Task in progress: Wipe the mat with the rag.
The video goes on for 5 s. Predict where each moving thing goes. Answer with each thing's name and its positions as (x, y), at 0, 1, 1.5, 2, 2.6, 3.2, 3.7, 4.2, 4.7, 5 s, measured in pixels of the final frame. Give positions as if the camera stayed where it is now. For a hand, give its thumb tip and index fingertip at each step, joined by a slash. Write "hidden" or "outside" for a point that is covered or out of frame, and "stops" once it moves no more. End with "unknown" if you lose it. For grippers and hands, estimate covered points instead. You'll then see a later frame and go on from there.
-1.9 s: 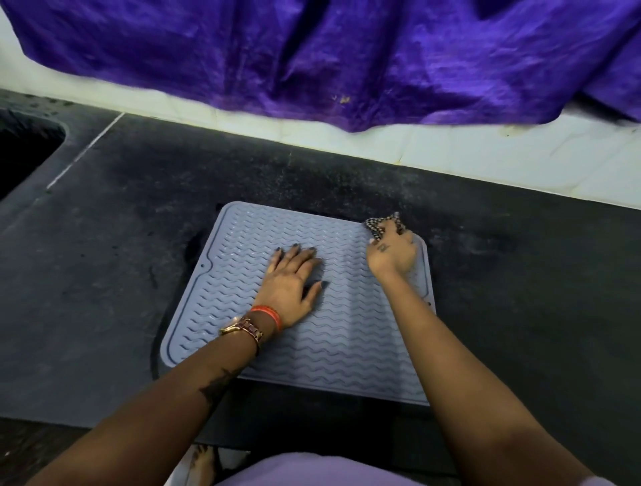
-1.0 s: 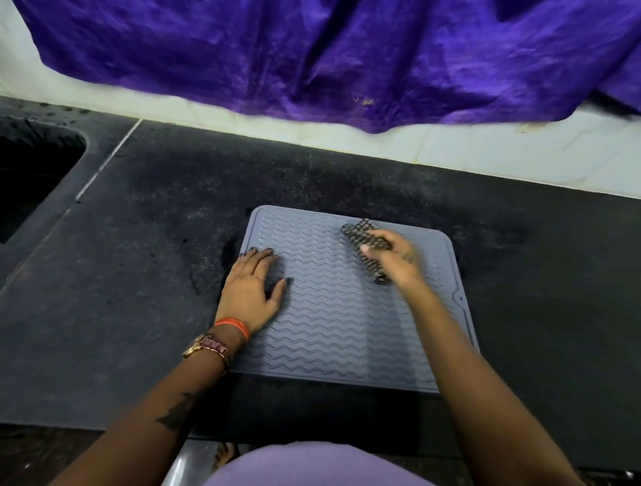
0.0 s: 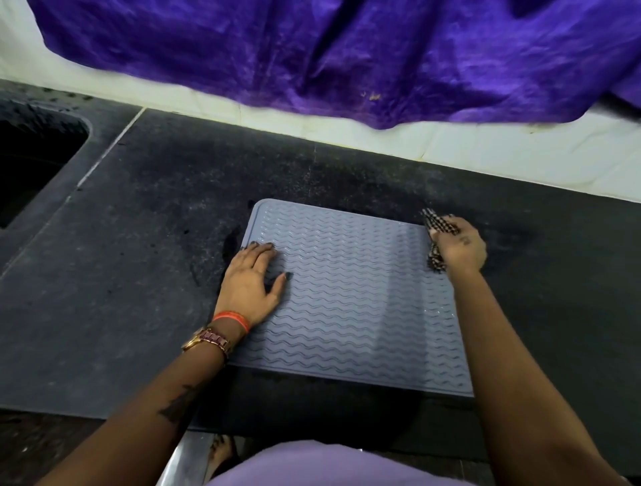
black-and-white checkered rag: (438, 234) (450, 243) (366, 215) (288, 213) (267, 213) (257, 226) (279, 215) (292, 248) (274, 245) (252, 298)
left hand: (287, 272)/(273, 253) (287, 273)/(274, 255) (286, 272)/(274, 255) (283, 272)/(270, 248) (283, 269)/(271, 246) (280, 259)/(269, 236) (262, 250)/(249, 232) (245, 253)/(235, 235) (229, 270)/(226, 247) (228, 269)/(222, 246)
right hand: (430, 231)/(441, 222) (446, 238)/(454, 229) (355, 227)/(362, 214) (287, 212)/(290, 194) (265, 220)/(263, 188) (271, 232)/(249, 209) (283, 223)/(278, 198) (291, 250)/(281, 228) (281, 257)/(279, 231) (267, 305)/(248, 282)

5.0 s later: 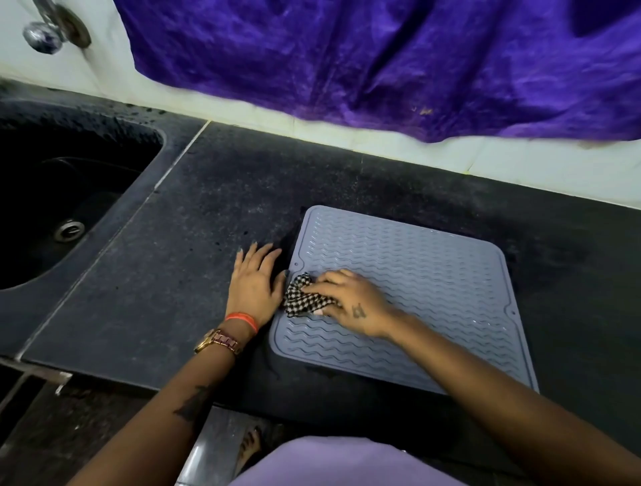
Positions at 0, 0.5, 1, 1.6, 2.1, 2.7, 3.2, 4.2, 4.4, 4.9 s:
black-and-white checkered rag: (306, 297) (304, 285) (297, 294) (287, 280) (310, 368) (359, 370) (314, 335) (377, 351) (422, 355) (395, 332)
left hand: (283, 269)/(277, 247) (286, 274)/(273, 243) (273, 265)/(273, 243) (259, 257)/(268, 245) (266, 259)/(270, 247) (283, 270)/(278, 252) (287, 272)/(279, 254) (293, 275)/(280, 255) (293, 275)/(279, 255) (300, 279)/(284, 257)
right hand: (319, 305)/(303, 282) (317, 301)/(307, 273) (310, 310)/(294, 285) (298, 292)/(284, 273) (328, 369)/(303, 355) (378, 376)/(353, 360) (334, 344)/(314, 326) (396, 362)/(378, 339) (440, 372)/(426, 348) (406, 356)/(403, 329)

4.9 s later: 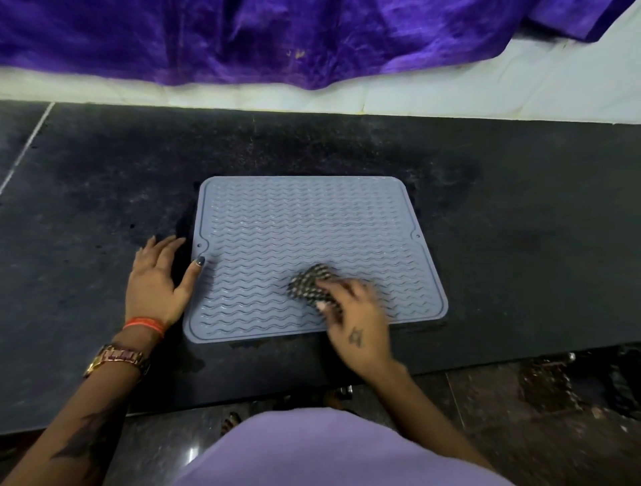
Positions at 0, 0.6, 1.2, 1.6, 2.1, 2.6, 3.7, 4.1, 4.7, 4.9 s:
black-and-white checkered rag: (312, 285) (427, 270) (217, 286) (221, 308) (224, 268) (227, 231) (215, 185) (246, 186) (255, 203) (248, 232)
left hand: (201, 260)/(183, 241) (222, 254)/(214, 231) (189, 248)/(194, 224) (190, 247)/(193, 225) (194, 231)/(196, 211) (201, 223)/(200, 206) (204, 219)/(189, 200) (198, 221)/(194, 206) (204, 222)/(196, 209) (203, 223)/(194, 210)
right hand: (327, 303)/(320, 279) (434, 279)/(438, 263) (257, 300)/(209, 278) (245, 340)/(211, 322) (256, 269)/(215, 260) (249, 228)/(217, 217) (242, 194)/(210, 182) (280, 200)/(243, 183) (281, 207)/(251, 194) (267, 250)/(240, 230)

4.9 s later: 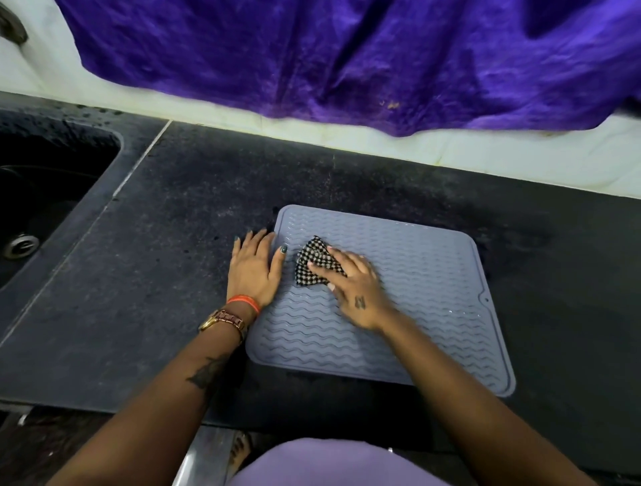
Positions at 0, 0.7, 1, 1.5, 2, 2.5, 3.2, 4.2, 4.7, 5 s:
black-and-white checkered rag: (317, 263) (308, 302) (310, 305) (303, 331) (319, 359) (346, 366) (359, 321) (361, 241) (367, 221) (384, 220)
left hand: (281, 247)/(271, 232) (272, 252)/(267, 231) (266, 252)/(264, 228) (264, 251)/(259, 229) (263, 252)/(260, 232) (264, 253)/(260, 235) stops
right hand: (332, 282)/(311, 259) (317, 309)/(303, 286) (313, 317)/(301, 292) (320, 339)/(301, 327) (333, 376)/(309, 364) (376, 365)/(344, 356) (381, 319)/(354, 312) (380, 248)/(355, 235) (390, 224)/(364, 211) (411, 231)/(382, 211)

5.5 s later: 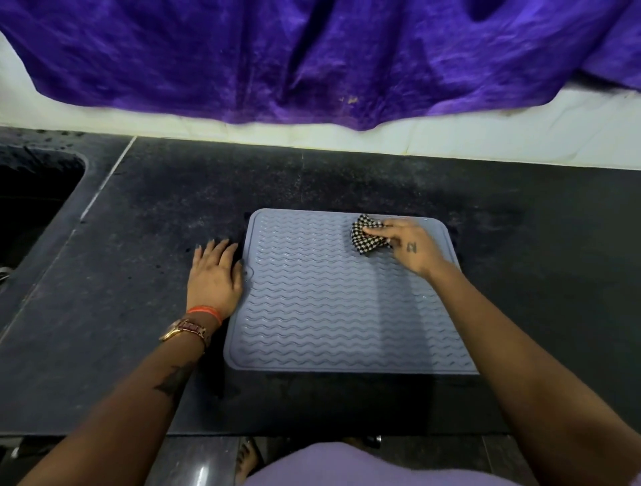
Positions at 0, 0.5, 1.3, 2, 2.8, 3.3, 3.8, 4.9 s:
black-and-white checkered rag: (370, 234) (372, 274) (381, 326) (397, 359) (403, 309) (400, 269) (393, 247) (398, 222)
left hand: (239, 263)/(233, 247) (240, 261)/(236, 245) (283, 269)/(284, 248) (322, 276)/(320, 254) (353, 280)/(346, 254) (354, 278)/(346, 253) stops
right hand: (395, 241)/(368, 226) (396, 295)/(369, 271) (406, 349)/(377, 327) (433, 380)/(400, 354) (431, 324)/(408, 305) (430, 280)/(403, 259) (415, 262)/(392, 240) (424, 231)/(401, 213)

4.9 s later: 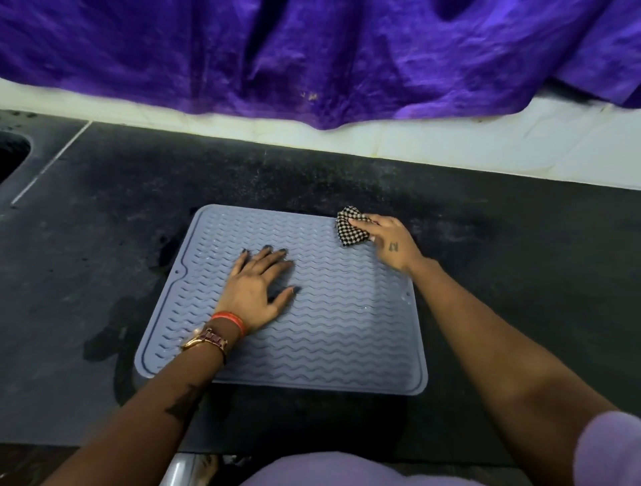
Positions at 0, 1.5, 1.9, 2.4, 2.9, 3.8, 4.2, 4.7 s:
black-and-white checkered rag: (354, 226) (355, 289) (349, 310) (369, 301) (368, 314) (329, 365) (363, 364) (336, 357)
right hand: (380, 238)/(356, 217) (374, 306)/(362, 288) (375, 323)/(362, 309) (390, 321)/(382, 305) (391, 336)/(382, 320) (357, 395)/(341, 378) (389, 399)/(374, 380) (362, 381)/(350, 363)

